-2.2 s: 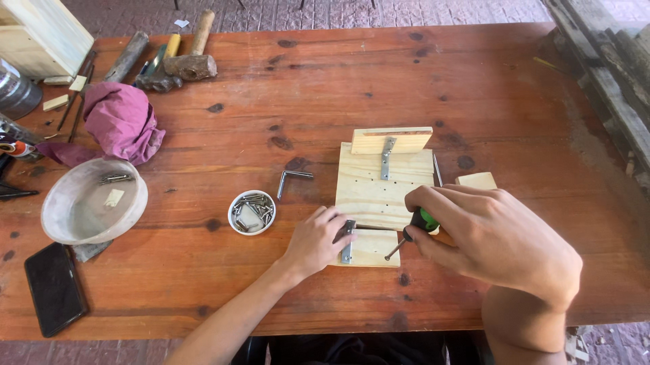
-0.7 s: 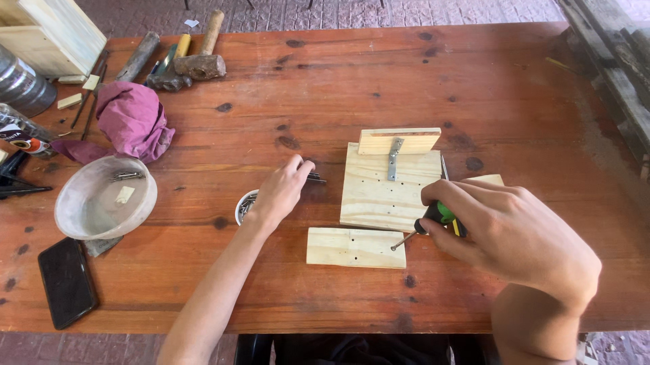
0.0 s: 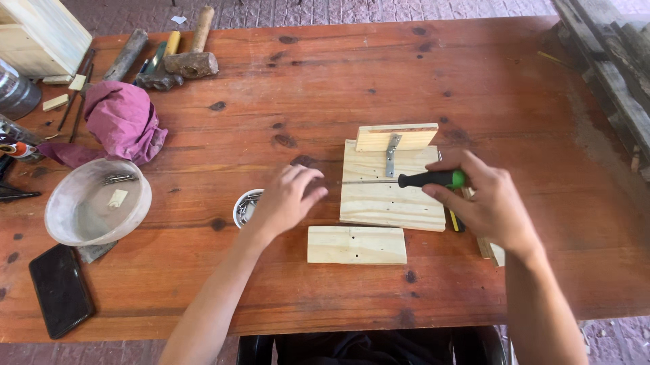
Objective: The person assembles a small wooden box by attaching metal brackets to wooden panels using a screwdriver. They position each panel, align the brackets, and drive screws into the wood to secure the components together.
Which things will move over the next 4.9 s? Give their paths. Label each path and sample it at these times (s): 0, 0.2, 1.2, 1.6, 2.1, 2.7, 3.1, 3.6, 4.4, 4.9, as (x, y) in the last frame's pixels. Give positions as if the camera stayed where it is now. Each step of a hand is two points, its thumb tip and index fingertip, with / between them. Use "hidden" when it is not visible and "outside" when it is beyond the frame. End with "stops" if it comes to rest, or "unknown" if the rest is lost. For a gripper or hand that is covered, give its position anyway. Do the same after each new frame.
green and black screwdriver: (411, 180) (412, 201) (397, 232) (391, 244) (391, 244) (391, 244) (391, 244) (391, 244) (391, 244) (397, 252)
small wooden panel: (356, 245) (356, 245) (417, 260) (466, 205) (437, 193) (439, 181) (440, 191) stops
small wooden panel: (396, 137) (396, 137) (396, 137) (396, 137) (396, 137) (396, 137) (396, 137) (371, 145) (363, 217) (362, 216)
metal L-bracket: (391, 155) (391, 155) (391, 155) (391, 155) (391, 155) (391, 155) (391, 155) (370, 158) (364, 222) (362, 218)
left hand: (325, 192)/(322, 177) (332, 207)/(323, 183) (372, 269)/(379, 241) (391, 226)/(389, 183) (359, 220)/(365, 194) (349, 222)/(356, 196) (339, 175)/(325, 146) (347, 174)/(326, 142) (336, 243)/(325, 201) (331, 234)/(327, 198)
right hand: (428, 191)/(433, 171) (431, 216)/(433, 195) (410, 306)/(415, 237) (439, 236)/(467, 200) (415, 216)/(430, 192) (420, 195)/(436, 177) (396, 170)/(410, 141) (383, 166)/(405, 137) (393, 242)/(402, 209) (416, 266)/(421, 244)

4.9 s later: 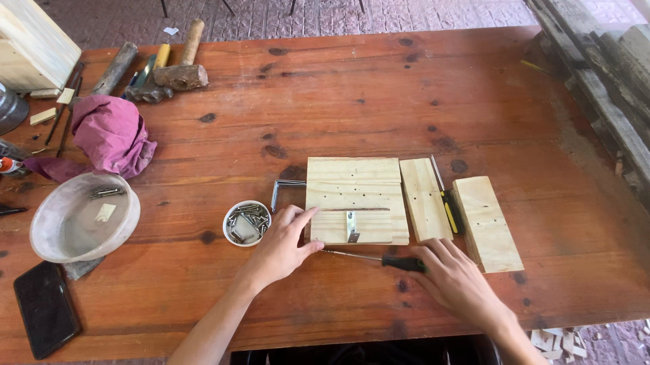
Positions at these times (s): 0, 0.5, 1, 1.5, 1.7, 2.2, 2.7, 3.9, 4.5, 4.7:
green and black screwdriver: (388, 261) (409, 186) (376, 170) (376, 174) (378, 173) (379, 176) (379, 178) (385, 178) (370, 173) (378, 176)
left hand: (322, 245)/(317, 208) (381, 217)/(395, 192) (375, 190)/(371, 180) (366, 191)/(365, 191) (368, 191)/(365, 192) (367, 194)/(364, 198) (366, 194)/(362, 201) (373, 191)/(374, 197) (370, 195)/(362, 193) (373, 192)/(370, 189)
right hand: (406, 276)/(411, 253) (418, 171)/(429, 163) (365, 158)/(384, 159) (361, 161)/(393, 167) (360, 161)/(395, 170) (360, 166)/(398, 175) (359, 167)/(399, 177) (370, 161)/(407, 177) (351, 175)/(385, 167) (368, 183)/(381, 176)

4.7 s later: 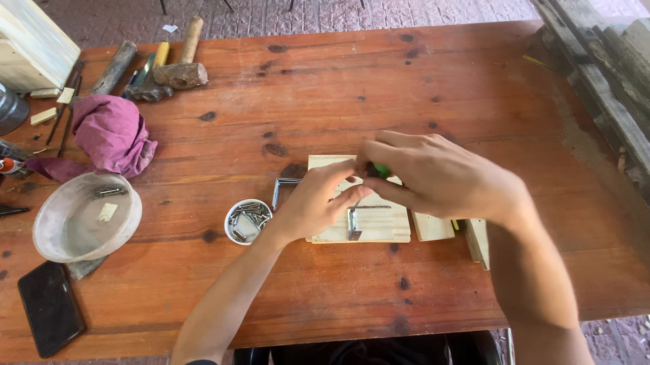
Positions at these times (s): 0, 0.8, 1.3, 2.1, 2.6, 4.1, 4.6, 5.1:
green and black screwdriver: (376, 172) (372, 176) (380, 173) (362, 171) (354, 169) (414, 176) stops
left hand: (371, 189)/(368, 186) (371, 187)/(379, 180) (383, 191)/(360, 180) (378, 194)/(361, 178) (369, 193)/(351, 176) (354, 203)/(348, 198) (261, 220)/(259, 218) (272, 235)/(253, 201)
right hand: (365, 180)/(379, 173) (378, 183)/(392, 174) (355, 174)/(398, 165) (353, 181)/(348, 155) (329, 171)/(359, 154) (416, 164)/(430, 138) (414, 166)/(432, 142) (419, 161)/(441, 141)

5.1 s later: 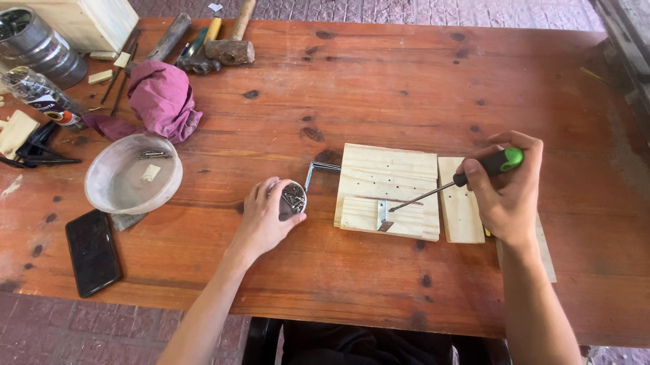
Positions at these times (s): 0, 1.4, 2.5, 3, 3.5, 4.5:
green and black screwdriver: (462, 178) (413, 175) (418, 201) (431, 187) (423, 186) (422, 183)
small white cup of screws: (286, 200) (302, 203) stops
left hand: (303, 217)/(289, 183) (409, 193)/(408, 190) (407, 212)/(399, 209) (422, 211)/(420, 200) (418, 207)/(419, 198) (407, 196)/(412, 196)
right hand: (470, 162)/(497, 145) (397, 178)/(408, 143) (406, 203)/(396, 186) (400, 188)/(447, 185) (423, 184)/(435, 163) (434, 180)/(429, 167)

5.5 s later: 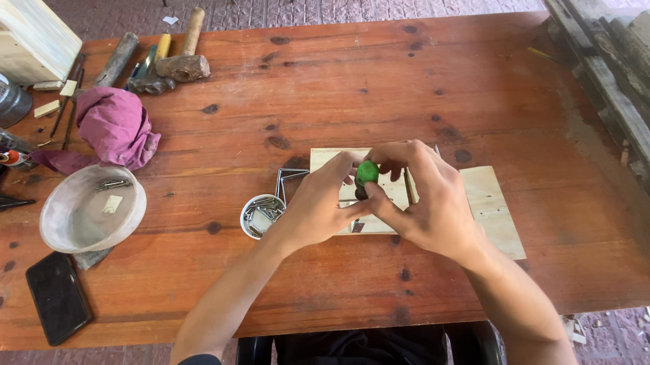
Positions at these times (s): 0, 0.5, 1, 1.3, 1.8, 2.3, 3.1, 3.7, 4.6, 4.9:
green and black screwdriver: (365, 182) (380, 179) (371, 190) (393, 187) (420, 169) (395, 187) (399, 200) (382, 196) (364, 217) (364, 217)
metal L-bracket: (356, 224) (356, 224) (356, 224) (356, 224) (356, 224) (356, 224) (356, 224) (345, 206) (308, 172) (289, 181)
left hand: (379, 202)/(367, 177) (387, 214)/(371, 179) (362, 194)/(361, 202) (381, 194)/(394, 190) (350, 224)/(358, 216) (361, 216)/(357, 212) (278, 221)/(276, 210) (356, 216)/(355, 208) (288, 172)/(280, 161) (287, 178)/(287, 169)
right hand: (372, 181)/(376, 161) (362, 174)/(376, 155) (390, 177)/(372, 174) (399, 182)/(376, 161) (415, 146)/(430, 118) (380, 171)/(384, 149) (376, 185)/(371, 171) (371, 186)/(373, 163) (323, 170)/(326, 170) (305, 178)/(308, 179)

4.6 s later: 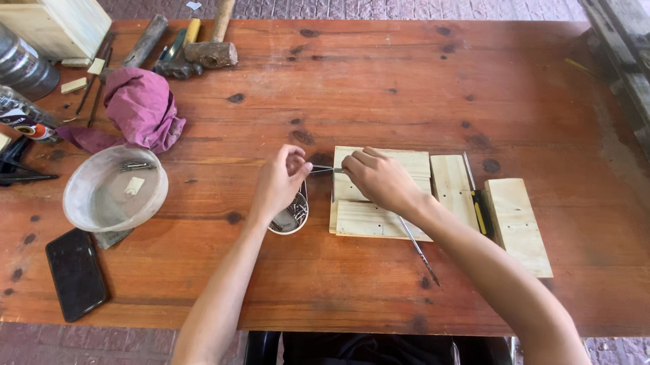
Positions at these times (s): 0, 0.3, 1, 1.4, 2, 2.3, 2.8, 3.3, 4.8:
green and black screwdriver: (408, 229) (408, 229) (408, 229) (408, 229) (408, 229) (408, 229) (453, 217) (433, 207) (444, 218)
small wooden panel: (377, 220) (377, 220) (377, 220) (370, 219) (368, 212) (399, 175) (467, 189) (462, 196) (450, 186)
metal L-bracket: (317, 169) (305, 170) (301, 164) (308, 166) stops
metal L-bracket: (338, 170) (314, 178) (305, 162) (311, 167) stops
stack of metal L-brackets: (314, 172) (303, 171) (300, 164) (306, 164) stops
left hand: (311, 168)/(304, 156) (308, 173)/(309, 164) (303, 167)/(303, 156) (338, 183)/(339, 177) (339, 176)/(348, 180) (351, 191)/(359, 195) (415, 282)/(412, 262) (400, 258)/(402, 253) (362, 241)/(363, 199)
right hand: (348, 169)/(352, 169) (327, 175)/(330, 176) (314, 165)/(314, 158) (366, 253)/(363, 203) (354, 235)/(355, 187) (393, 200)/(411, 157) (447, 181)/(474, 151) (437, 185)/(454, 159) (434, 221)/(430, 197)

